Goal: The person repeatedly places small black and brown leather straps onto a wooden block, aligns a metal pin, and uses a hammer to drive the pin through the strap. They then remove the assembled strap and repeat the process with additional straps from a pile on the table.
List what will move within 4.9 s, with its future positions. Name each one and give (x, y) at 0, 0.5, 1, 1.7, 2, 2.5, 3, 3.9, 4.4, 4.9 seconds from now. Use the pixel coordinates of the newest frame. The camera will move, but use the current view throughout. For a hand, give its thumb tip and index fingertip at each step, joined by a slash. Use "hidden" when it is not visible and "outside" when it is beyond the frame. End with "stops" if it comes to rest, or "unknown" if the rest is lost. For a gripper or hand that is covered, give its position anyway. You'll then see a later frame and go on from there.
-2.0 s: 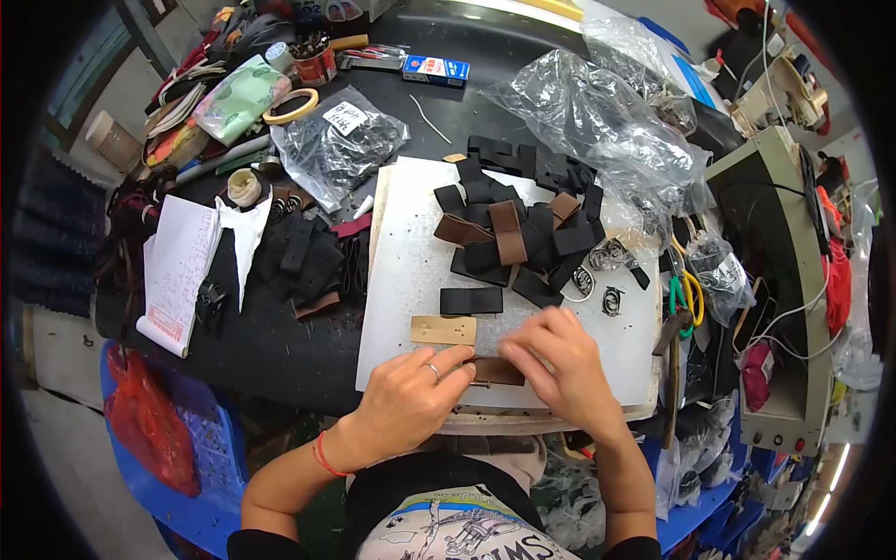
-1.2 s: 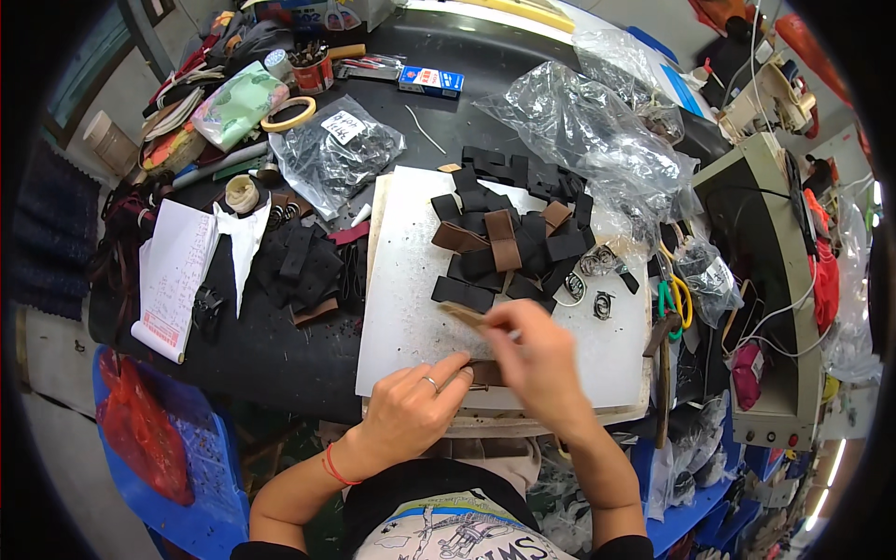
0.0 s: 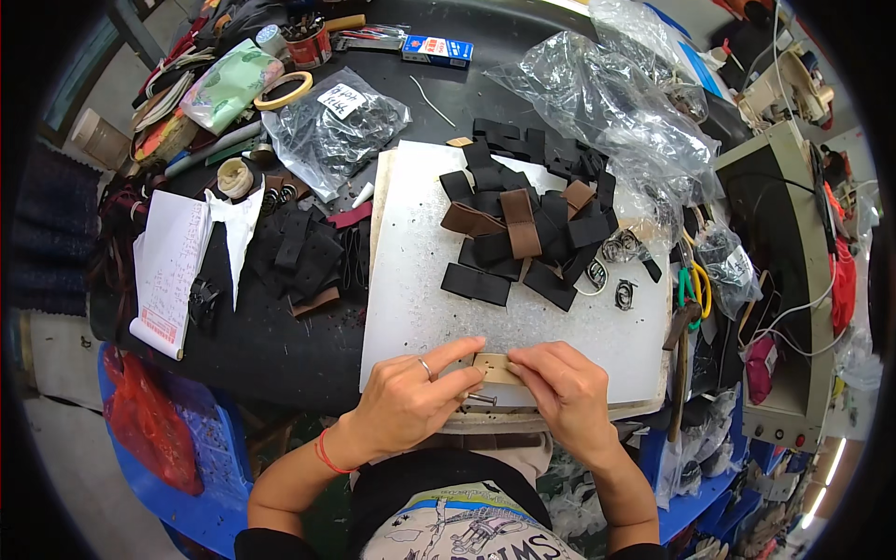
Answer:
tan template with holes: (494, 368) (509, 367) (515, 367) (527, 368) (538, 370) (505, 384) stops
metal punch pin: (479, 399) (475, 391) (475, 392) (478, 361) (501, 354) (543, 370) (518, 359) (469, 337) (514, 363) (485, 320)
hammer: (682, 343) (682, 343) (682, 343) (682, 343) (682, 343) (681, 339) (646, 373) (575, 389) (594, 376) (566, 380)
left hand: (460, 389)/(472, 375) (450, 382)/(466, 375) (452, 381)/(468, 371) (487, 371)/(496, 348) (505, 366)/(513, 350) (522, 380)/(538, 362) (517, 385)/(546, 362) (475, 354)/(487, 327) (487, 375)/(505, 357) (493, 351)/(492, 333)
right hand: (519, 367)/(516, 354) (530, 394)/(532, 376) (531, 392)/(535, 373) (540, 396)/(532, 374) (540, 395)/(533, 376) (674, 353)/(685, 349) (671, 383)/(689, 384) (579, 416)/(616, 414) (607, 408)/(641, 402) (575, 402)/(602, 389)

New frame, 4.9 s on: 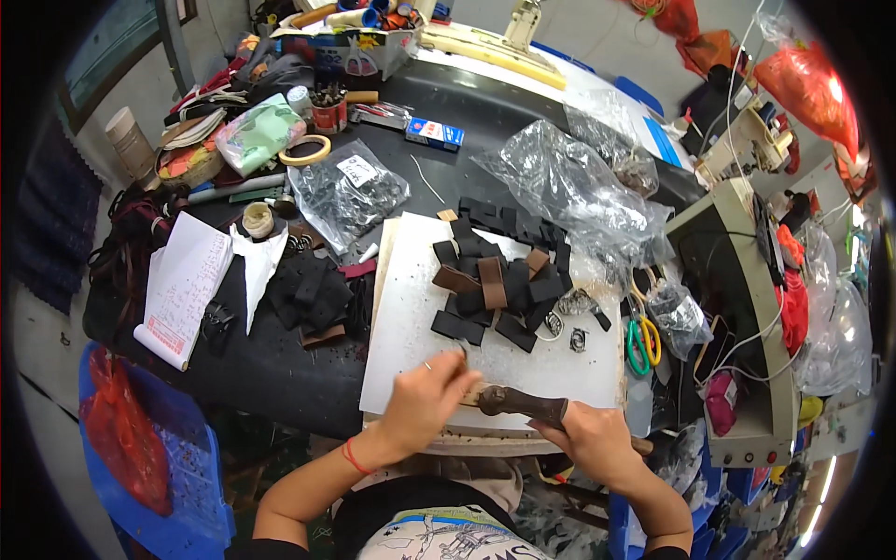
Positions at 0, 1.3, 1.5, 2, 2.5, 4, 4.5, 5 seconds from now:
tan template with holes: (476, 395) (476, 395) (476, 395) (476, 395) (476, 395) (497, 378) (473, 393) (493, 388)
metal punch pin: (463, 358) (438, 327) (464, 411) (458, 417) (456, 426) (464, 423) (454, 420) (467, 429)
hammer: (529, 406) (631, 378) stops
black folded strap: (458, 328) (457, 327) (481, 397) (478, 401) (478, 402) (481, 402) hidden hidden
black folded strap: (514, 332) (528, 341) (549, 358) (480, 397) (479, 398) (481, 399) hidden hidden
left hand: (469, 383)/(469, 369) (439, 347)/(439, 324) (455, 409)/(464, 380) (446, 422)/(462, 378) (436, 423)/(453, 407) (448, 420)/(456, 408) (449, 423)/(461, 375) (440, 422)/(454, 404)
right hand: (539, 428)/(561, 417) (538, 355)/(544, 341) (571, 368)/(571, 354) (502, 401)/(499, 391) (512, 406)/(517, 388) (508, 383)/(506, 373) (484, 402)/(487, 397) (501, 420)/(509, 400)

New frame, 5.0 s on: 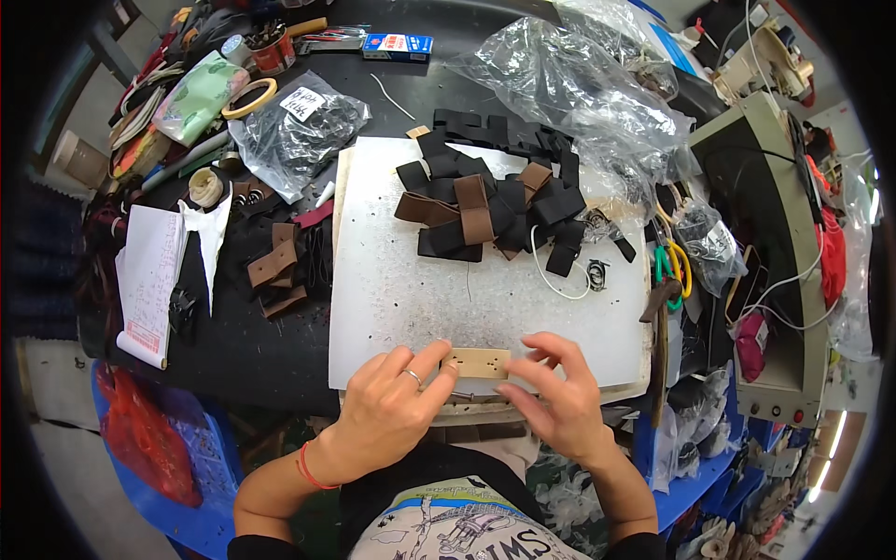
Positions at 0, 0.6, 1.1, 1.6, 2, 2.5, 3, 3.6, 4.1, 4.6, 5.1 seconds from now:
tan template with holes: (477, 363) (494, 367) (500, 371) (466, 370) (466, 370) (466, 370) (466, 370) (466, 370) (466, 370) (416, 317) (275, 253)
metal punch pin: (461, 396) (468, 344) (479, 354) (522, 372) (537, 372) (503, 336) (432, 342) (491, 363) (444, 348) (350, 321) (250, 276)
hammer: (661, 319) (661, 319) (661, 319) (673, 307) (693, 409) (557, 381) (545, 384) (792, 374) (527, 381) (654, 329) (666, 329)
left hand: (428, 390)/(444, 367) (470, 359)/(476, 342) (477, 362)/(485, 346) (487, 379)/(513, 358) (495, 379)/(521, 357) (494, 359)/(494, 343) (440, 358)/(451, 332) (459, 377)/(477, 357) (451, 353)/(447, 339) (381, 329)/(378, 316) (263, 267)/(255, 256)
right hand: (503, 381)/(512, 358) (510, 385)/(500, 366) (516, 386)/(513, 372) (664, 330)/(670, 333) (688, 421)/(685, 395) (556, 406)/(578, 394) (550, 415)/(585, 406) (735, 429)/(712, 414) (528, 406)/(555, 395) (642, 349)/(655, 344) (522, 357)/(554, 311)

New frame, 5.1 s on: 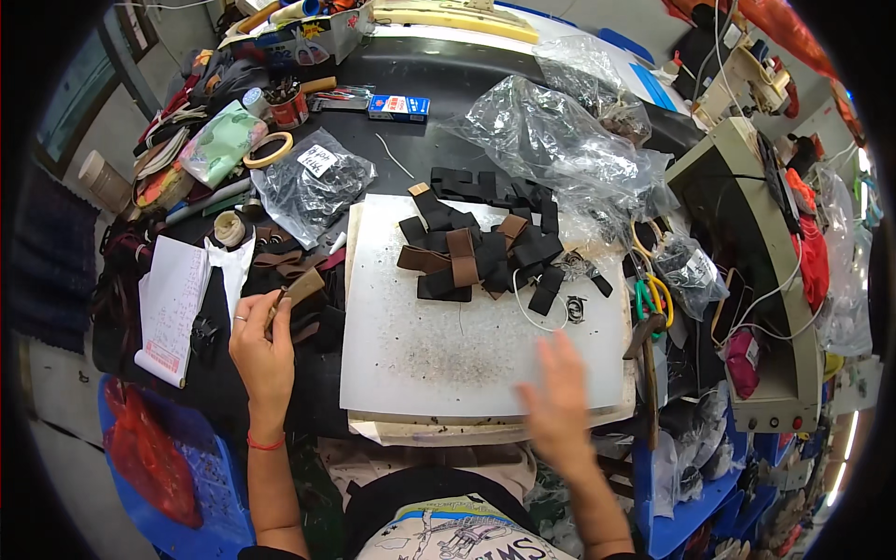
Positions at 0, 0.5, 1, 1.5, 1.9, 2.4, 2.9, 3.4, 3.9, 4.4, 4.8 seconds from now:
tan template with holes: (301, 288) (429, 338) (429, 338) (429, 338) (429, 338) (429, 338) (429, 338) (429, 338) (429, 338) (427, 337) (493, 342)
metal punch pin: (274, 308) (442, 262) (440, 342) (433, 425) (441, 423) (447, 415) (447, 406) (447, 406) (437, 406) (440, 403) (444, 407)
brown folded strap: (423, 260) (435, 266) (465, 357) (454, 384) (460, 388) (467, 387) stops
brown folded strap: (462, 258) (467, 255) (521, 263) (477, 381) (460, 386) (467, 390) (472, 388) (472, 389) (464, 387) (456, 384) (469, 390)
left hand: (287, 301)/(279, 291) (438, 279)/(431, 263) (445, 349)/(441, 340) (444, 410)/(429, 359) (441, 406)/(444, 386) (442, 404)/(439, 393) stops
right hand: (515, 385)/(542, 342) (487, 277)/(471, 247) (525, 267)/(525, 243) (501, 373)/(501, 365) (479, 382)/(482, 373) (495, 412)/(488, 392) outside outside (498, 544)/(443, 510) (442, 344)/(450, 326) (501, 347)/(493, 331)

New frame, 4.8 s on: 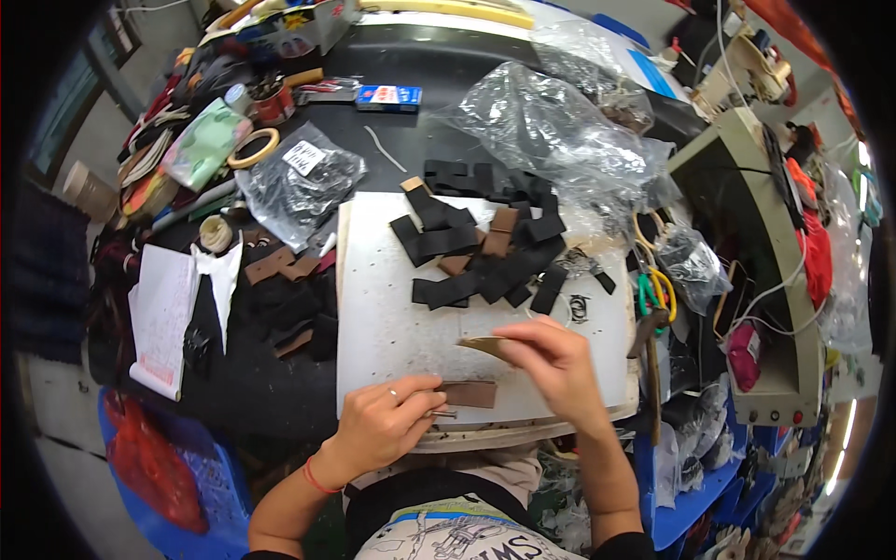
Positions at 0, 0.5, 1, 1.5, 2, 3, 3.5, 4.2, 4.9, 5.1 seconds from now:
tan template with holes: (490, 346) (463, 393) (452, 394) (468, 391) (466, 389) (452, 401) stops
metal punch pin: (442, 413) (436, 416) (446, 422) (448, 421) (449, 404) (499, 403) (523, 391) (429, 359) (466, 389) (489, 392)
hammer: (650, 350) (650, 350) (650, 350) (650, 350) (650, 350) (653, 343) (801, 406) (538, 400) (545, 397) (773, 378)
left hand: (434, 410)/(435, 399) (438, 414)/(435, 365) (432, 415)/(441, 393) (432, 415)/(438, 404) (425, 415)/(438, 397) (472, 407)/(497, 388) (482, 407)/(511, 381) (445, 377)/(441, 355) (450, 400)/(463, 378) (451, 409)/(480, 379)
right hand: (499, 350)/(491, 334) (479, 390)/(478, 376) (474, 397)/(473, 380) (487, 417)/(487, 395) (493, 414)/(490, 397) (647, 355)/(662, 341) (776, 414)/(745, 407) (542, 422)/(565, 411) (551, 421)/(580, 411) (725, 411)/(694, 393)

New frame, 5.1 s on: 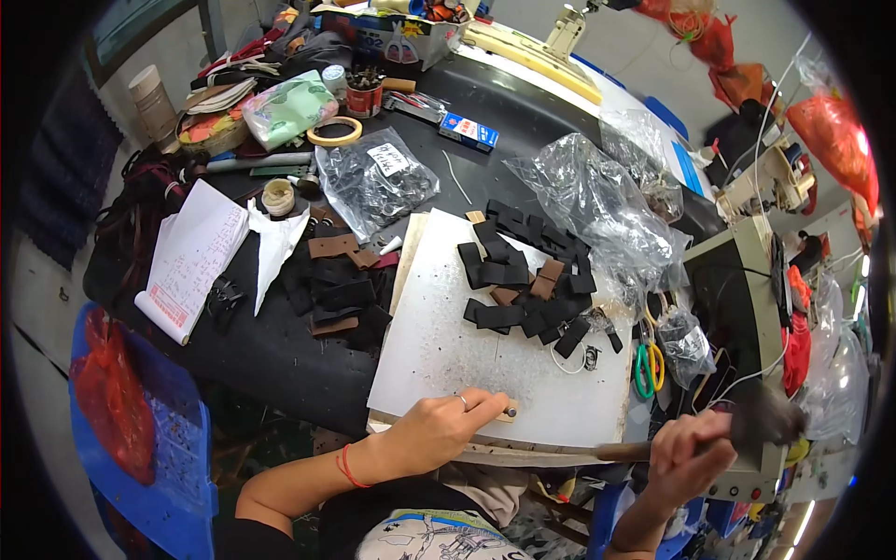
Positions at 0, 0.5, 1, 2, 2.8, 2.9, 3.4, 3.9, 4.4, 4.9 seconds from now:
tan template with holes: (501, 412) (501, 412) (363, 297) (466, 354) (466, 354) (466, 354) (466, 354) (466, 354) (456, 354) (494, 409)
metal punch pin: (507, 410) (477, 365) (319, 286) (484, 314) (463, 427) (465, 431) (465, 431) (460, 434) (465, 427) (468, 430)
hammer: (742, 424) (535, 423) (637, 396) stops
black folded strap: (500, 316) (500, 316) (500, 316) (504, 308) (485, 409) (483, 408) (488, 410) (490, 409) (472, 405) (481, 399)
black folded strap: (545, 318) (545, 318) (545, 318) (547, 321) (487, 406) (485, 405) (489, 408) (491, 407) (473, 403) (482, 398)
left hand: (467, 420)/(503, 396) (468, 379)/(477, 360) (341, 305)/(330, 293) (476, 335)/(481, 314) (455, 422)/(473, 392) (452, 421)/(466, 402) (444, 422)/(461, 409) (447, 424)/(463, 410) stops
right hand: (704, 441)/(681, 426) (534, 443)/(555, 440) (632, 412)/(642, 408) (558, 337)/(565, 311) (504, 411)/(503, 401) (504, 411)/(505, 398) (504, 433)/(508, 416) (508, 431)/(511, 418) (462, 363)/(468, 347) (504, 406)/(500, 396)

